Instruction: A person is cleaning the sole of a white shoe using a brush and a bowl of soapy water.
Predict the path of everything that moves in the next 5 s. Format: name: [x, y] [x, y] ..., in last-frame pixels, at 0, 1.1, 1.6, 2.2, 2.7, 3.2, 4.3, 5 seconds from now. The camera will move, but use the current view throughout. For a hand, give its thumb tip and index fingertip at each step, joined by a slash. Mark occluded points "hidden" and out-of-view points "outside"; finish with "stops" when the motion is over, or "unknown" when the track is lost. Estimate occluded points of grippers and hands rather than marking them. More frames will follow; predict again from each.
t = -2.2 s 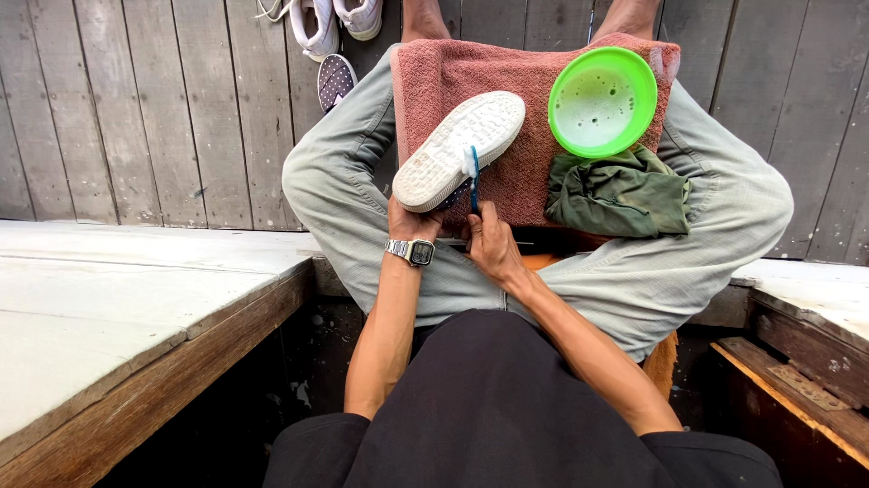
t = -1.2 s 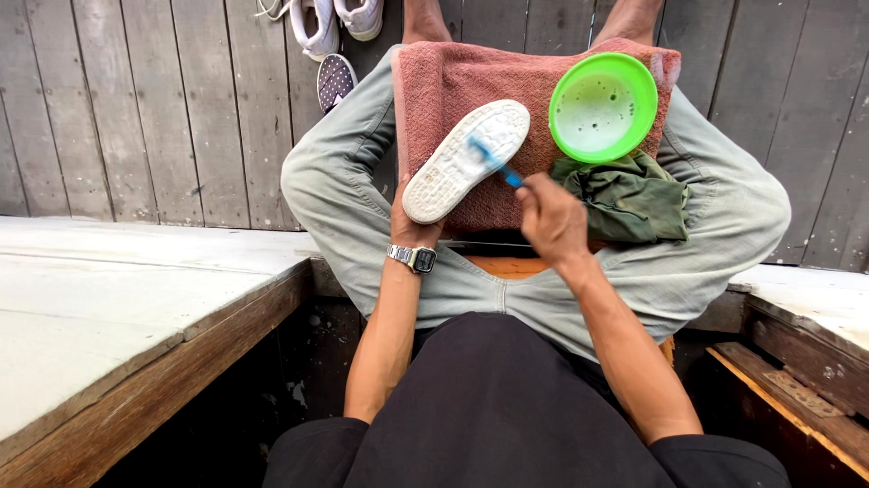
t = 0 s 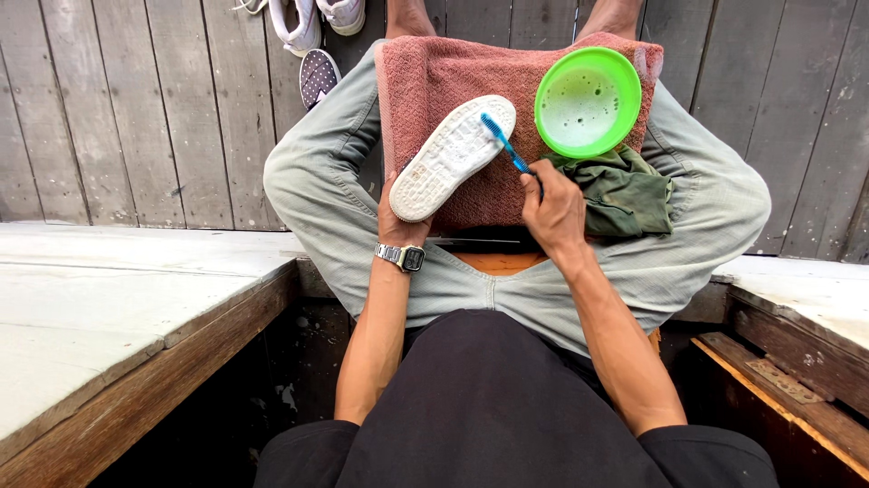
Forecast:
blue toothbrush: [508, 146] [487, 163] [513, 145] [499, 154] [524, 131] [507, 137] [471, 170] [479, 169]
right hand: [524, 176]/[528, 174] [515, 180]/[520, 181] [520, 182]/[523, 181] [523, 178]/[525, 181] [533, 168]/[536, 170] [525, 165]/[528, 168] [500, 186]/[505, 188] [502, 189]/[507, 190]

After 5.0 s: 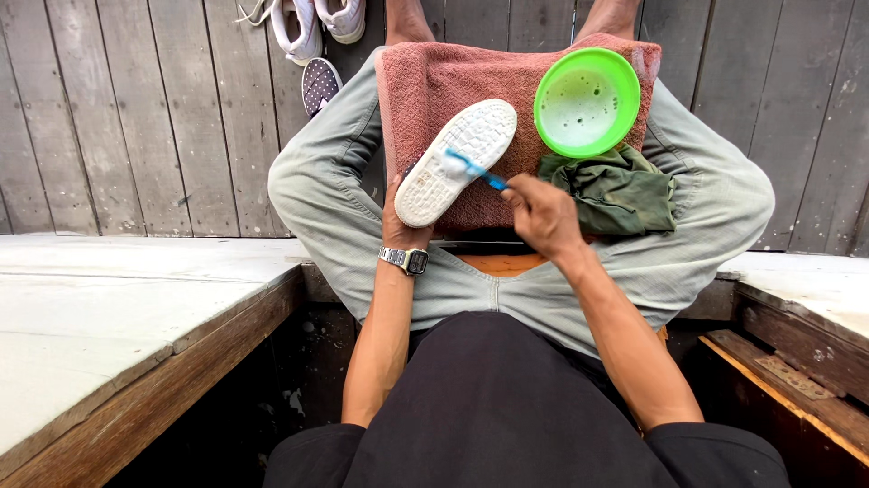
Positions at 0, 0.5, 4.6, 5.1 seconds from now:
blue toothbrush: [481, 171] [507, 149] [497, 158] [530, 133]
right hand: [504, 189]/[509, 191] [524, 175]/[528, 177] [519, 182]/[523, 182] [540, 169]/[542, 168]

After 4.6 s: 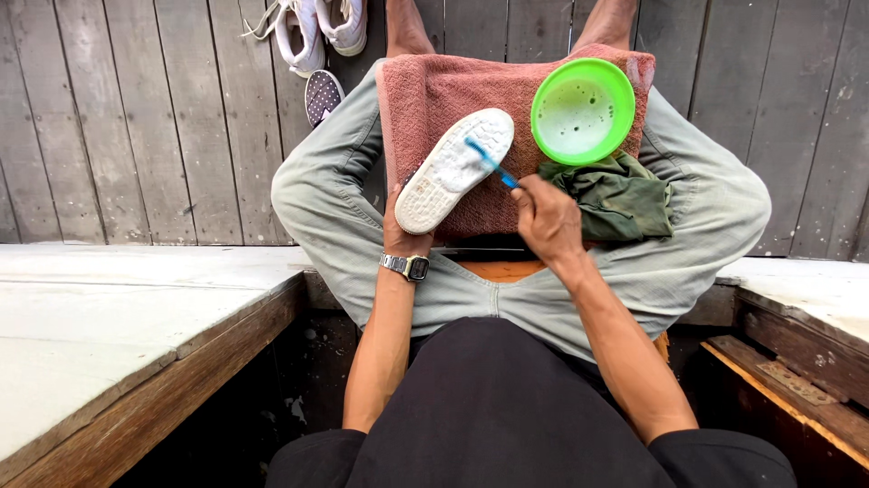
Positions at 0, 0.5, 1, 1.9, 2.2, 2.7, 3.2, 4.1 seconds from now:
blue toothbrush: [494, 165] [526, 141] [509, 155] [507, 161] [501, 163] [528, 147] [495, 168] [511, 144]
right hand: [517, 189]/[520, 188] [537, 175]/[539, 175] [531, 180]/[533, 182] [532, 184]/[534, 184] [525, 186]/[528, 188] [534, 181]/[537, 183] [519, 191]/[522, 190] [519, 179]/[523, 179]

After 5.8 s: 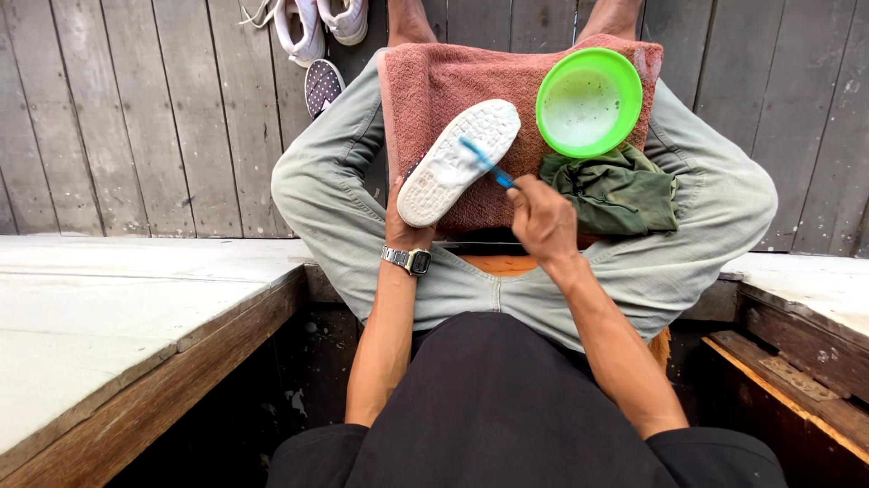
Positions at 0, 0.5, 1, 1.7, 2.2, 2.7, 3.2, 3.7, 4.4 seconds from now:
blue toothbrush: [489, 164] [505, 162] [498, 177] [482, 188] [444, 218] [459, 191] [453, 210] [464, 196] [458, 204]
right hand: [506, 198]/[508, 200] [522, 194]/[525, 194] [519, 204]/[519, 205] [498, 219]/[501, 215] [472, 234]/[476, 232] [484, 216]/[488, 214] [479, 228]/[484, 228] [487, 219]/[491, 215] [484, 224]/[486, 220]

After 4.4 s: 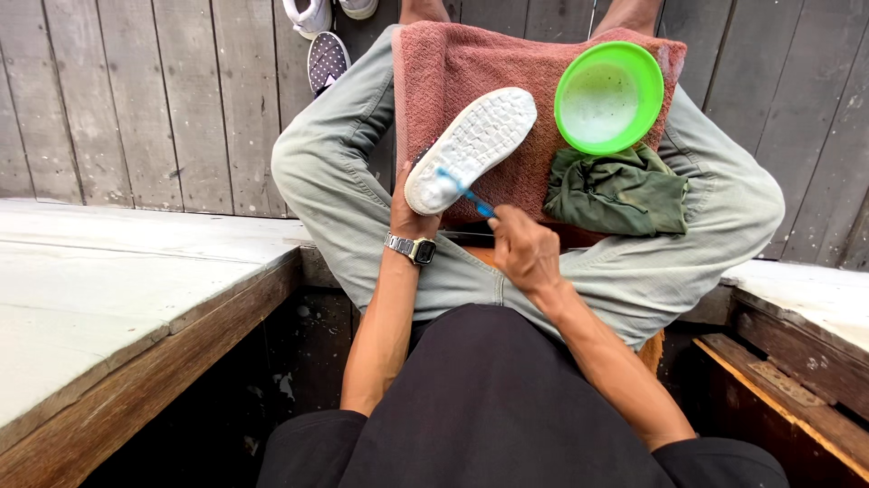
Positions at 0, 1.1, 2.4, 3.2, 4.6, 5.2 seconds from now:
blue toothbrush: [468, 194] [454, 215] [480, 192] [464, 202] [495, 188] [530, 195]
left hand: [410, 145]/[432, 147] [418, 159]/[435, 158] stops
right hand: [493, 216]/[496, 212] [486, 231]/[488, 226] [503, 218]/[504, 213] [492, 223]/[497, 217] [514, 212]/[520, 208] [548, 215]/[556, 217]

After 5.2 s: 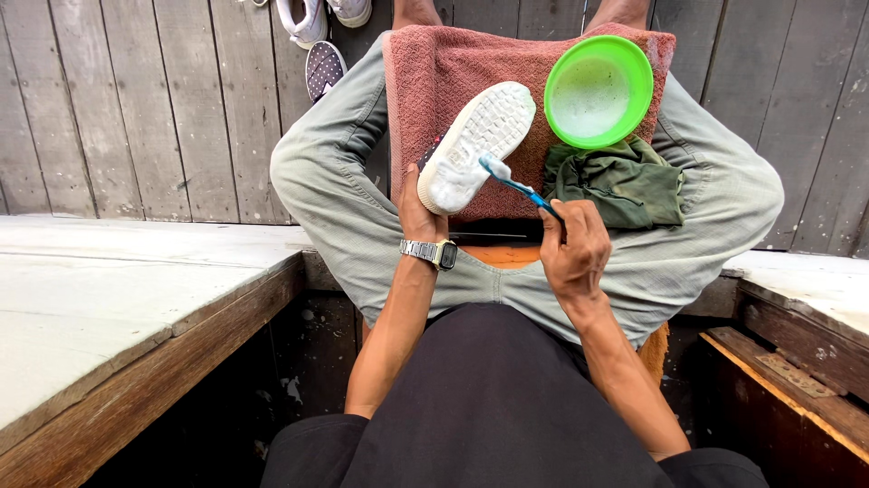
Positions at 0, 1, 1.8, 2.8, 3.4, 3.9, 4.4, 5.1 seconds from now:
blue toothbrush: [521, 188] [477, 205] [488, 206] [486, 189] [482, 169] [475, 179] [458, 167] [482, 176]
right hand: [539, 208]/[548, 209] [501, 223]/[499, 224] [522, 221]/[513, 236] [514, 210]/[515, 205] [504, 198]/[505, 195] [496, 204]/[499, 199] [486, 187]/[491, 187] [493, 208]/[496, 205]

